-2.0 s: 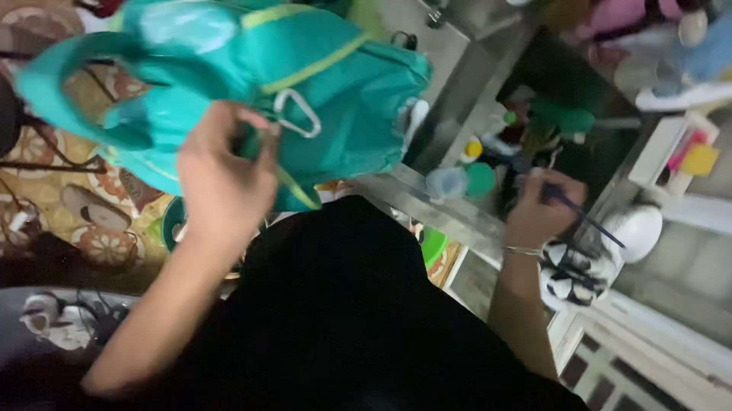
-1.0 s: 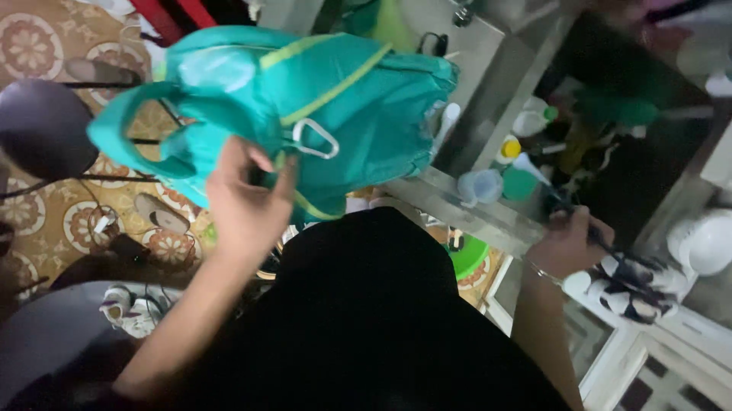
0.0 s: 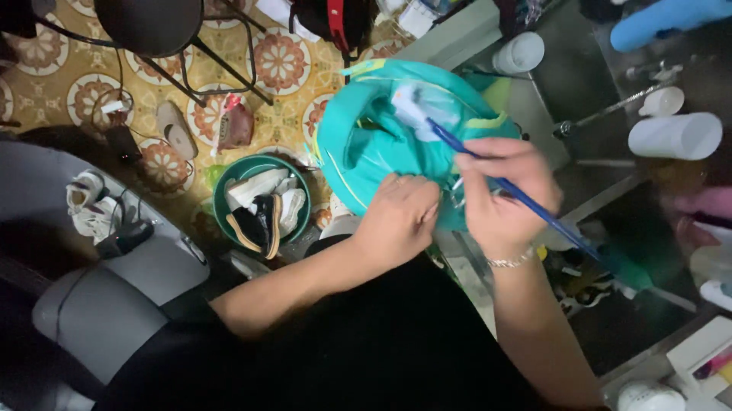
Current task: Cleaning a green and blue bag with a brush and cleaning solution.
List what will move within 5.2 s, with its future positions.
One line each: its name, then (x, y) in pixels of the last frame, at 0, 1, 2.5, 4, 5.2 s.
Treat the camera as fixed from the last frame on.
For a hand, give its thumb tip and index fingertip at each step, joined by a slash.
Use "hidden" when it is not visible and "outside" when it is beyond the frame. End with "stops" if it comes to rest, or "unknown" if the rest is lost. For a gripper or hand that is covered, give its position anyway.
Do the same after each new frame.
teal backpack with lime trim: (412, 139) (401, 138) (398, 136) (404, 119) (437, 123)
long blue-handled paintbrush: (503, 186) (493, 130) (472, 203) (417, 184) (664, 210)
left hand: (435, 205)/(427, 208) (438, 217)/(438, 211) (438, 222)/(439, 216) (430, 227)/(438, 213) (441, 187)/(452, 172)
right hand: (460, 154)/(480, 163) (493, 114)/(493, 156) (418, 167)/(441, 181) (375, 181)/(375, 178) (666, 225)/(674, 234)

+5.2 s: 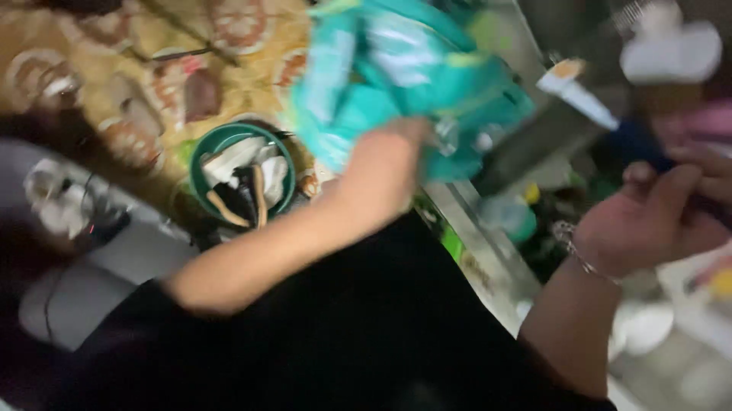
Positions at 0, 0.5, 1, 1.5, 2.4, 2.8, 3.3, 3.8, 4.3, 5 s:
teal backpack with lime trim: (400, 86) (519, 113) (535, 134) (560, 156) (566, 177) (555, 167) (561, 161) (564, 163) (563, 166) (558, 161)
long blue-handled paintbrush: (652, 154) (572, 260) (588, 272) (646, 341) (531, 251) (530, 243) (528, 234) (543, 242) (543, 251) (549, 247)
left hand: (413, 157)/(423, 139) (475, 152)/(496, 133) (503, 125)/(511, 126) (570, 93)/(558, 118) (602, 104)/(582, 119) (589, 89)/(570, 110) (586, 85)/(573, 105) (583, 99)/(577, 112) (580, 102)/(577, 115) (591, 88)/(574, 107)
right hand: (654, 170)/(663, 179) (563, 246)/(569, 251) (591, 267)/(596, 279) (644, 343)/(658, 344) (539, 249)/(538, 255) (534, 237)/(531, 243) (540, 225)/(530, 234) (546, 224)/(542, 235) (538, 231)/(543, 242) (547, 231)/(551, 243)

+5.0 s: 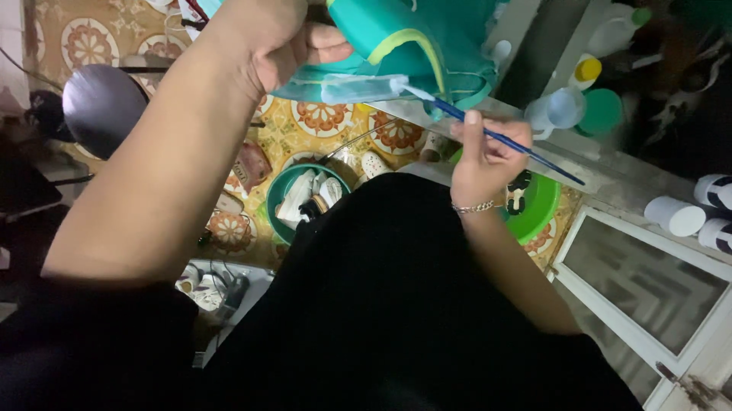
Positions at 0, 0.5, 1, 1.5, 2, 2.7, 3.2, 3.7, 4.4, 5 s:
teal backpack with lime trim: (395, 51) (395, 41) (387, 34) (409, 41) (462, 34) (476, 24) (475, 21) (469, 10) (472, 5) outside
long blue-handled paintbrush: (486, 131) (506, 145) (652, 130) (669, 133) (731, 122) (623, 24) outside outside outside outside
left hand: outside outside (292, 98)/(309, 102) (338, 102)/(335, 74) (410, 55)/(381, 57) (417, 60)/(396, 62) (413, 62)/(394, 66) (414, 59)/(393, 64) (415, 64)/(394, 71) (425, 61)/(407, 69)
right hand: (469, 118)/(485, 126) (502, 133)/(514, 142) (629, 118)/(643, 122) (619, 124)/(632, 126) (723, 113)/outside (616, 21)/(623, 24) outside outside outside outside

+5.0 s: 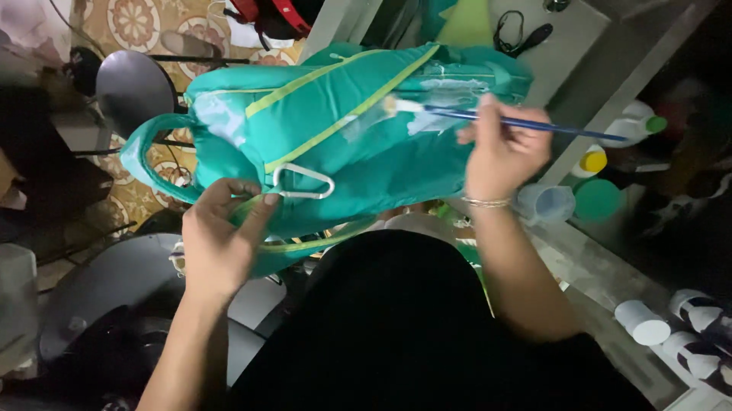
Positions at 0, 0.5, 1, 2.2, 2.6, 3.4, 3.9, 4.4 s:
teal backpack with lime trim: (337, 137) (327, 141) (300, 142) (362, 137) (366, 139) (361, 147) (359, 144) (359, 141)
long blue-handled paintbrush: (503, 121) (523, 129) (437, 142) (639, 265) (515, 204) (534, 167) (528, 166) (512, 185)
left hand: (272, 197)/(260, 197) (273, 205)/(260, 204) (275, 201)/(259, 197) (286, 186)/(271, 184) (289, 187)/(273, 188) (286, 195)/(270, 189) stops
right hand: (490, 101)/(504, 112) (522, 111)/(540, 122) (420, 135)/(436, 137) (630, 253)/(643, 265) (522, 200)/(526, 205) (529, 151)/(535, 164) (518, 149)/(524, 160) (497, 170)/(505, 182)

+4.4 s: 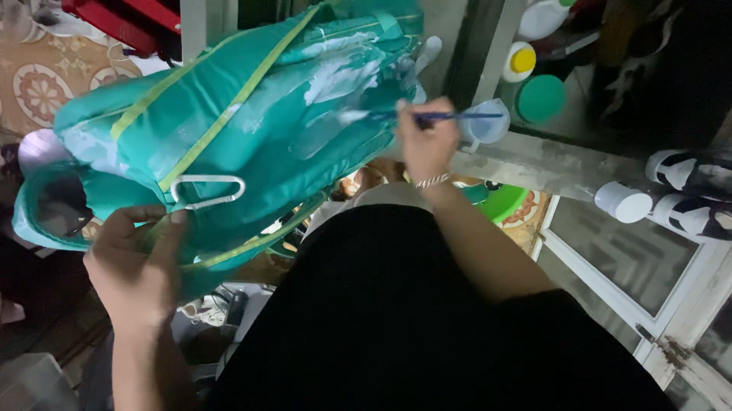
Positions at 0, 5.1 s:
long blue-handled paintbrush: (421, 115) outside
right hand: (401, 106)/(414, 114) (461, 2)/outside

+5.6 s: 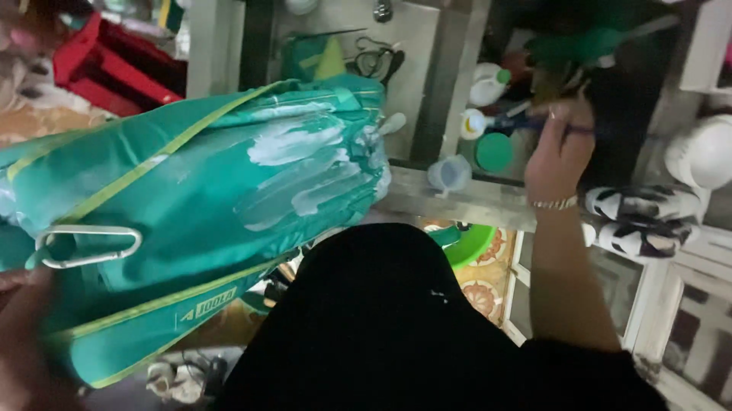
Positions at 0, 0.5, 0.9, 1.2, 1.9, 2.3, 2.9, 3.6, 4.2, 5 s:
teal backpack with lime trim: hidden (220, 190) (225, 198) (205, 206) (194, 214) (194, 211) (196, 208) (205, 203) (195, 203) (195, 190)
long blue-handled paintbrush: (555, 126) (499, 184) (522, 180) (537, 168) (334, 206) (325, 214) (368, 207) (336, 233) (316, 230) (405, 179)
right hand: (554, 106)/(538, 117) (484, 176)/(492, 179) (527, 169)/(536, 170) (564, 176)/(563, 181) (319, 200)/(330, 200) (315, 216)/(327, 210) (351, 208)/(362, 204) (340, 228)/(352, 222) (312, 228)/(326, 223) (392, 174)/(401, 177)

